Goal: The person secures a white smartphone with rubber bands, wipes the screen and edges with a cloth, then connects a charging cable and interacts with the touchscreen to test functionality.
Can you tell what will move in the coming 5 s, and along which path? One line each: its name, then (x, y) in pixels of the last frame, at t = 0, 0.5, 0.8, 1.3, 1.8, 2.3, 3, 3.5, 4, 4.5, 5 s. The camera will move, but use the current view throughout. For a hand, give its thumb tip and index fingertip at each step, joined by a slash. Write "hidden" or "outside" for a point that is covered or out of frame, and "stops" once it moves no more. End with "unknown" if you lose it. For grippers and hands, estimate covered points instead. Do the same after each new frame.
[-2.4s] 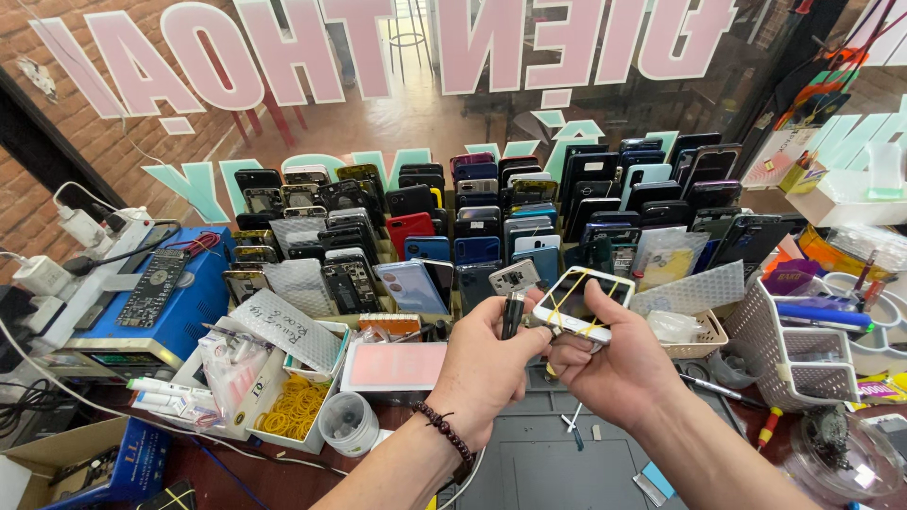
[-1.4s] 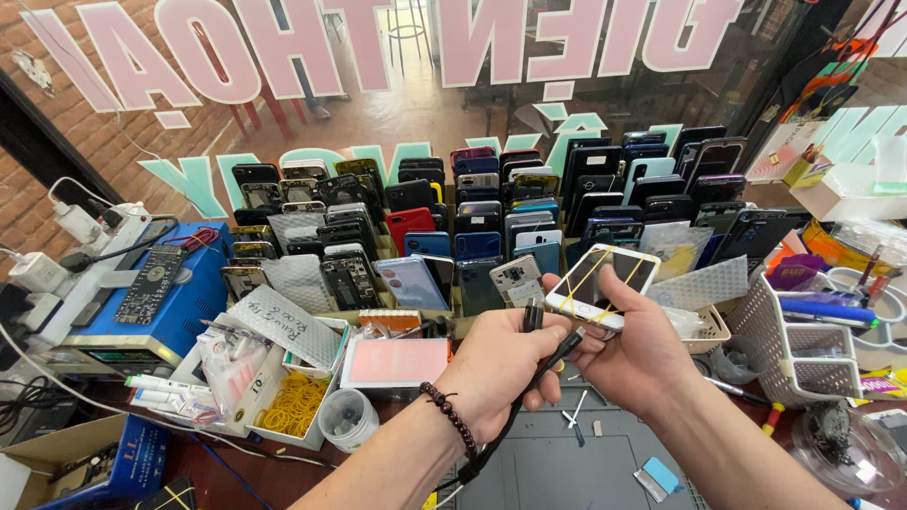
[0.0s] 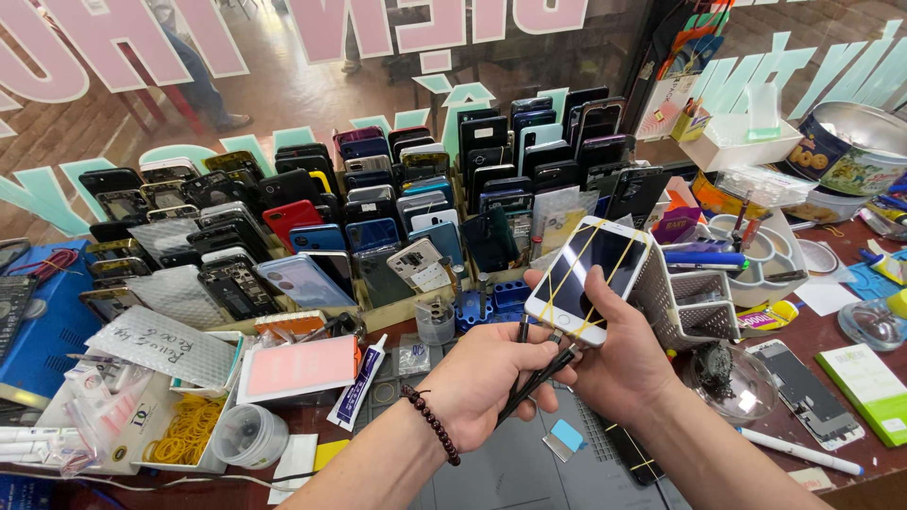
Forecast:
white smartphone with yellow rubber bands: (590, 279) (581, 274) (574, 285) (567, 318) (569, 322) (582, 330) (601, 334) (588, 318) (542, 306) (545, 321) (565, 332)
black multi-head charging cable: (516, 397) (519, 398) (523, 437) (528, 464) (523, 471) (525, 474) (527, 476) (521, 454) (497, 448) (499, 471) (507, 481)
left hand: (553, 349)/(559, 352) (550, 342)/(564, 350) (513, 279)/(530, 289) (540, 279)/(564, 282) (545, 281)/(568, 283) (560, 285)/(586, 287) (567, 265)/(613, 281) (566, 254)/(599, 272) (513, 253)/(547, 266) (519, 272)/(552, 282) (543, 280)/(577, 291)
right hand: (597, 265)/(534, 277) (574, 267)/(514, 283) (563, 299)/(533, 304) (602, 320)/(578, 329) (613, 329)/(598, 329) (627, 333)/(606, 335) (643, 334)/(623, 339) (625, 311)/(605, 322) (577, 295)/(562, 305) (583, 313)/(568, 324) (606, 325)/(590, 336)

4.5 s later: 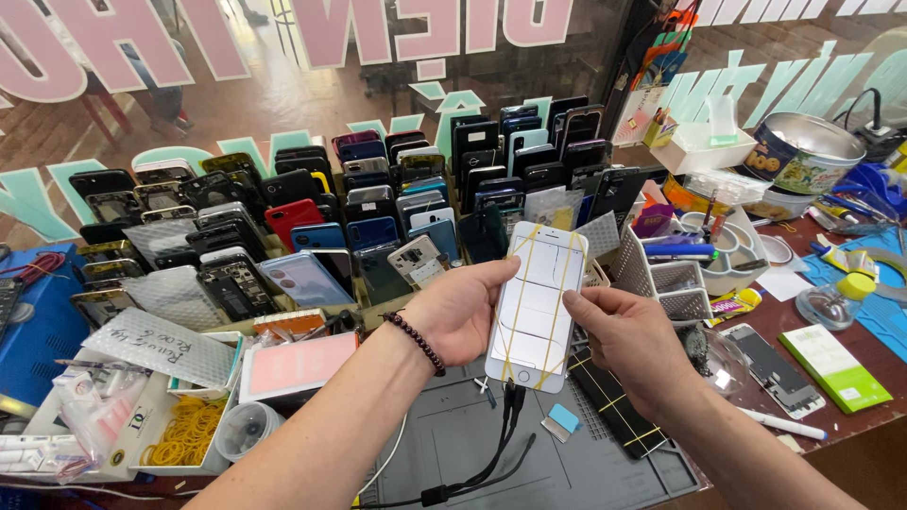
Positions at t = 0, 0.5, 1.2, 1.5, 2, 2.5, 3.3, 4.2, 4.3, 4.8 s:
white smartphone with yellow rubber bands: (537, 306) (556, 315) (561, 315) (562, 312) (556, 303) (557, 298) (539, 292) (322, 333) (285, 350) (225, 368)
black multi-head charging cable: (499, 446) (507, 455) (512, 454) (517, 449) (517, 436) (518, 430) (514, 430) (447, 427) (431, 429) (380, 452)
small white cloth: hidden hidden hidden hidden hidden hidden hidden (453, 365) (428, 376) (370, 395)
left hand: (512, 260)/(543, 270) (535, 267)/(565, 277) (537, 262)/(574, 278) (536, 251)/(574, 266) (531, 247)/(568, 262) (530, 242)/(565, 254) (532, 298)/(546, 285) (322, 312)/(345, 294) (279, 324)/(316, 309) (226, 344)/(249, 328)
right hand: (571, 297)/(557, 308) (592, 307)/(578, 319) (598, 307)/(583, 320) (598, 300)/(582, 313) (594, 290)/(576, 300) (592, 287)/(576, 296) (572, 274)/(559, 285) (411, 376)/(408, 382) (384, 393)/(392, 392) (324, 426)/(322, 409)

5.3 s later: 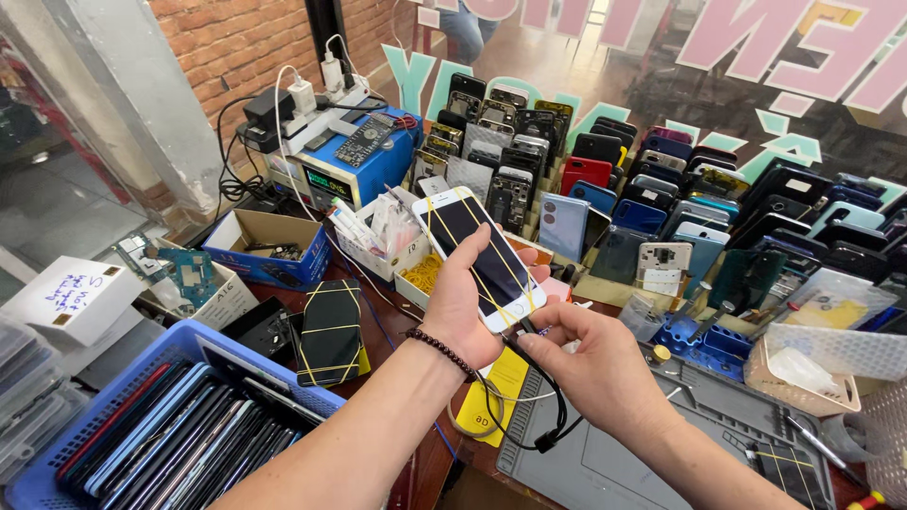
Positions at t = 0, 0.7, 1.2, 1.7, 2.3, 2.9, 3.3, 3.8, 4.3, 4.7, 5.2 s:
white smartphone with yellow rubber bands: (479, 259) (500, 264) (511, 237) (535, 247) (559, 255) (554, 284) (550, 297) (546, 297) (542, 300) (549, 299) (551, 302)
black multi-head charging cable: (558, 397) (578, 402) (589, 389) (594, 387) (596, 408) (570, 421) (574, 435) (570, 441) (564, 442) (569, 442) (573, 444)
small white cloth: (570, 346) (595, 353) hidden hidden hidden (650, 353) (649, 369) (646, 371) (639, 371) (647, 373) (651, 374)
left hand: (483, 226)/(509, 244) (484, 225)/(524, 238) (482, 199)/(532, 202) (509, 208)/(558, 211) (546, 218)/(590, 238) (475, 208)/(579, 226) (488, 209)/(581, 229) (495, 199)/(582, 224) (500, 195)/(576, 224) (505, 198)/(582, 220) (507, 200)/(583, 224)
right hand: (524, 343)/(523, 332) (551, 346)/(548, 334) (578, 311)/(555, 330) (589, 310)/(564, 324) (595, 339)/(578, 361) (610, 338)/(586, 347) (606, 356)/(582, 360) (602, 359)/(582, 364) (596, 360)/(579, 366) (605, 360)/(584, 366) (608, 363)/(588, 367)

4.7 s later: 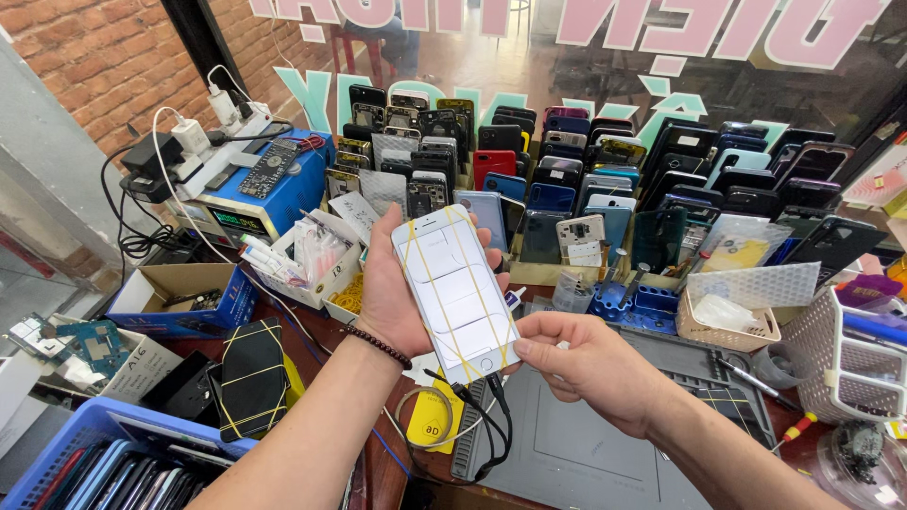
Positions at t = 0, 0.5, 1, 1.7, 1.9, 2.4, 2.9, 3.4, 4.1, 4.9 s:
white smartphone with yellow rubber bands: (456, 295) (459, 297) (468, 302) (470, 304) (469, 303) (479, 309) (472, 308) (473, 310) (482, 311) (487, 292)
black multi-head charging cable: (495, 429) (499, 431) (505, 437) (507, 438) (507, 439) (511, 444) (507, 443) (510, 448) (518, 447) (523, 422)
small white cloth: (561, 346) (564, 346) (574, 353) (575, 356) (575, 355) (549, 354) (543, 362) (546, 367) stops
left hand: (394, 203)/(471, 212) (397, 206)/(473, 215) (408, 210)/(483, 221) (409, 210)/(484, 223) (409, 209)/(484, 221) (419, 213)/(495, 228) (408, 212)/(487, 226) (409, 214)/(486, 226) (418, 214)/(496, 229) (421, 218)/(488, 228)
right hand: (521, 342)/(505, 351) (523, 345)/(508, 351) (530, 351)/(521, 359) (532, 353)/(522, 361) (532, 353)/(521, 359) (506, 362)/(505, 341) (500, 380)/(490, 336) (502, 386)/(491, 341) (509, 383)/(497, 341) (523, 313)/(500, 319)

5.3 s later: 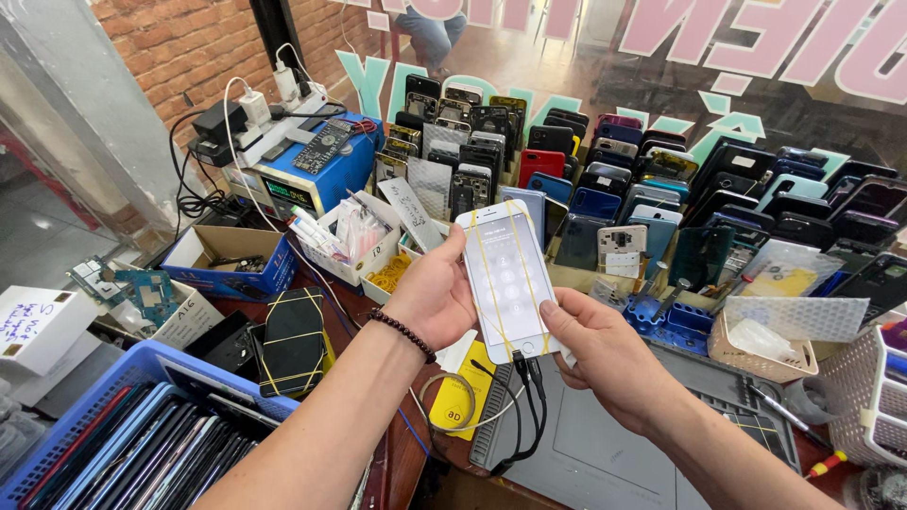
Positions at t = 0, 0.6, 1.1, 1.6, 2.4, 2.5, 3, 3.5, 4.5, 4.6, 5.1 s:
black multi-head charging cable: (536, 412) (517, 413) (514, 417) (519, 418) (523, 416) (523, 416) (524, 419) (521, 421) (529, 425) (532, 424) (527, 416)
left hand: (456, 226)/(503, 228) (445, 222)/(492, 224) (449, 221)/(497, 224) (452, 219)/(501, 222) (457, 216)/(505, 221) (457, 216)/(507, 219) (462, 216)/(509, 221) (462, 221)/(506, 225) (471, 218)/(512, 231) (475, 221)/(513, 233) (475, 226)/(504, 224)
right hand: (545, 302)/(518, 308) (533, 303)/(507, 309) (535, 306)/(507, 307) (539, 307)/(512, 306) (543, 304)/(515, 304) (544, 305)/(516, 305) (546, 309)/(518, 310) (544, 310)/(517, 308) (558, 313)/(540, 328) (560, 313)/(537, 328) (556, 312)/(527, 306)

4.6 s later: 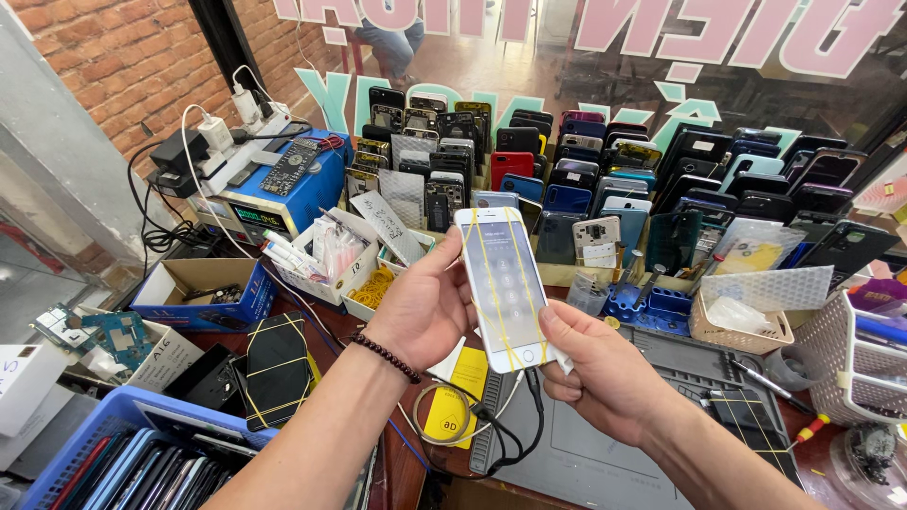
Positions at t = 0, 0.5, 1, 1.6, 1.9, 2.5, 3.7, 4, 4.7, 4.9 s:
left hand: (455, 227)/(492, 235) (455, 232)/(483, 227) (459, 234)/(482, 233) (456, 237)/(483, 234) (458, 239)/(481, 239) (458, 243)/(490, 243) stops
right hand: (546, 309)/(526, 326) (542, 309)/(513, 305) (545, 307)/(513, 308) (543, 309)/(514, 311) (543, 311)/(514, 312) (544, 310)/(515, 319) (536, 306)/(511, 301) (534, 303)/(513, 284) stops

